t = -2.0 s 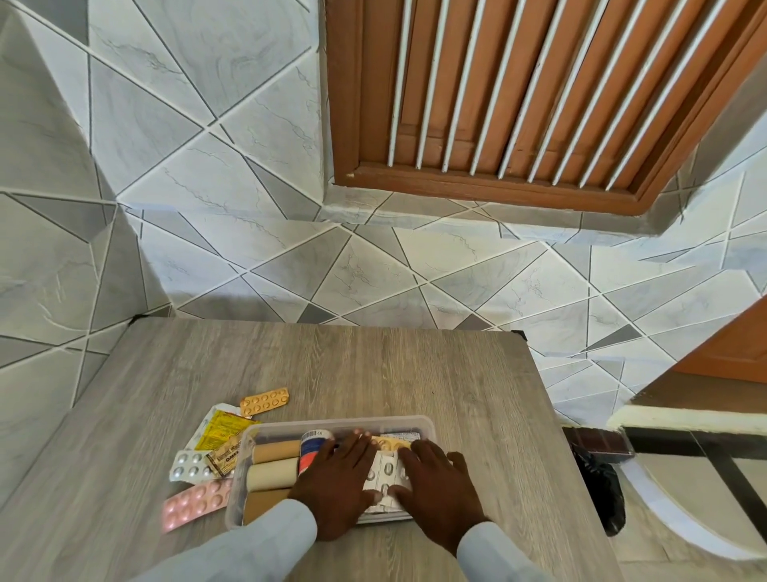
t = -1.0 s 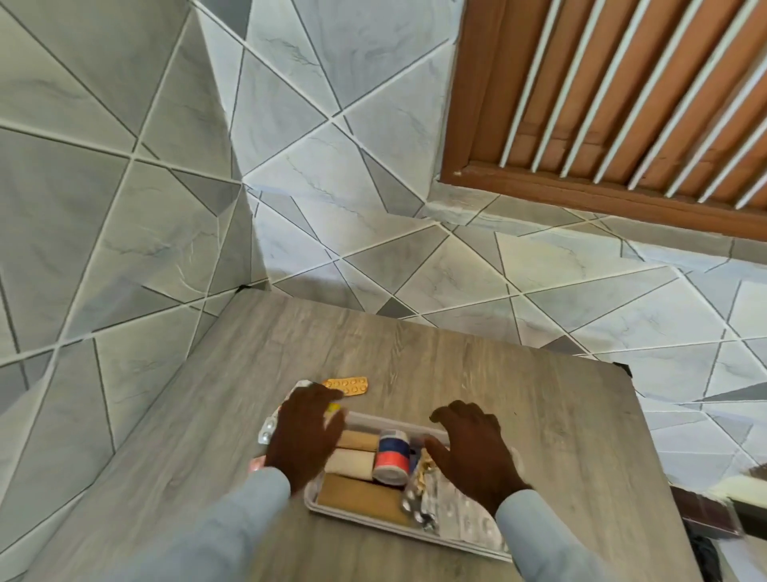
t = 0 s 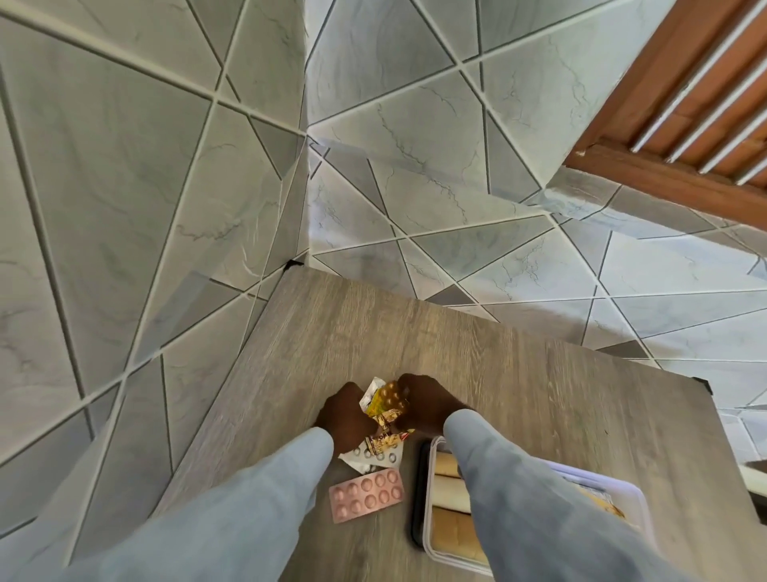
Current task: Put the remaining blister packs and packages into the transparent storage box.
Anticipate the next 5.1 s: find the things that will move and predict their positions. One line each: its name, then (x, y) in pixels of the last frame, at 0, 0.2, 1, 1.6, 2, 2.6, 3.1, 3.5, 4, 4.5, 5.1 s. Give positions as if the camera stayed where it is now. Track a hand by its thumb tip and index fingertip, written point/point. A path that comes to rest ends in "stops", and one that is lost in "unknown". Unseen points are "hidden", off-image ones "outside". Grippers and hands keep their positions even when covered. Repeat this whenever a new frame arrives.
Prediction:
bunch of blister packs and sachets: (380, 425) (371, 424) (606, 503) (662, 573) (640, 560) (630, 550) (615, 543) stops
pink blister pack: (366, 494) (366, 494) (366, 494) (366, 494) (366, 494) (366, 494) (366, 494) (366, 494) (366, 494) (360, 497) (459, 475)
left hand: (380, 429)/(365, 408) (368, 426)/(362, 402) (557, 458)/(546, 439) (575, 504)/(581, 476) outside/(578, 524) (596, 579)/(590, 529) (607, 579)/(578, 502) (588, 561)/(595, 498) (575, 526)/(566, 473) (347, 533)/(346, 466) (443, 505)/(450, 469)
right hand: (396, 428)/(400, 391) (384, 425)/(392, 404) (589, 469)/(595, 455) (656, 537)/(662, 514) (614, 542)/(638, 539) (621, 557)/(612, 526) (610, 553)/(612, 525) (623, 550)/(591, 502) (657, 563)/(617, 488) (416, 540)/(409, 498) (486, 554)/(480, 505)

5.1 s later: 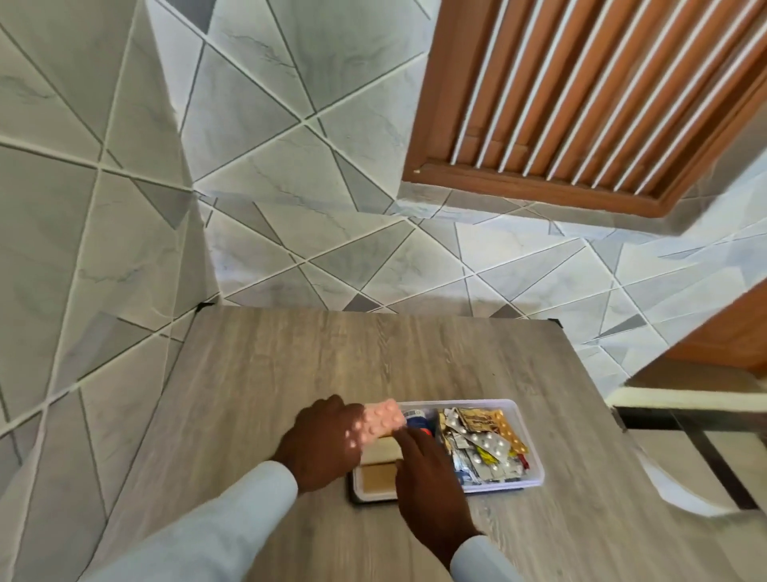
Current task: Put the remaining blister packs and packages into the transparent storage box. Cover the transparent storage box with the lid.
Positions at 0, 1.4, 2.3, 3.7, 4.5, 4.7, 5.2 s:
bunch of blister packs and sachets: (485, 437) (490, 431) (583, 431) hidden hidden hidden hidden
pink blister pack: (373, 424) (391, 430) (487, 400) hidden hidden hidden hidden
transparent storage box: (445, 450) (443, 447) (532, 434) (421, 455) (418, 453) hidden hidden
left hand: (359, 444)/(363, 419) (358, 450)/(358, 444) (333, 425)/(321, 435) (381, 380)/(371, 374) (342, 405)/(344, 383) (350, 403)/(347, 373) (418, 442)/(401, 413)
right hand: (401, 471)/(389, 436) (526, 434)/(519, 440) (635, 447)/(618, 456) (495, 399)/(481, 397) (502, 406)/(492, 406) (495, 402)/(500, 391) (426, 438)/(437, 410)

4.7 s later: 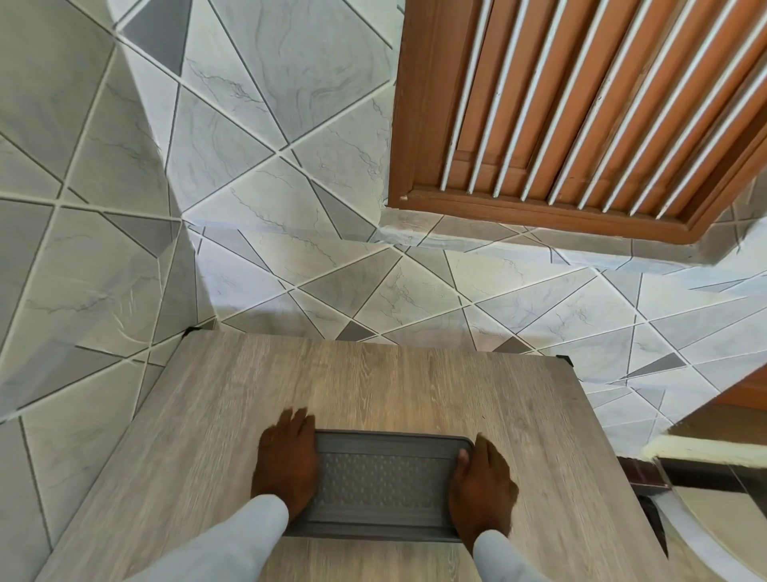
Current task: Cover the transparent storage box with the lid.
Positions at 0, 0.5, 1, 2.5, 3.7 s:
left hand: (305, 443)/(307, 409) (373, 493)/(364, 457) (374, 481)/(368, 441) (388, 491)/(370, 441) (278, 471)/(286, 489)
right hand: (466, 453)/(478, 439) (384, 489)/(405, 456) (384, 475)/(405, 438) (398, 485)/(419, 440) (478, 481)/(466, 493)

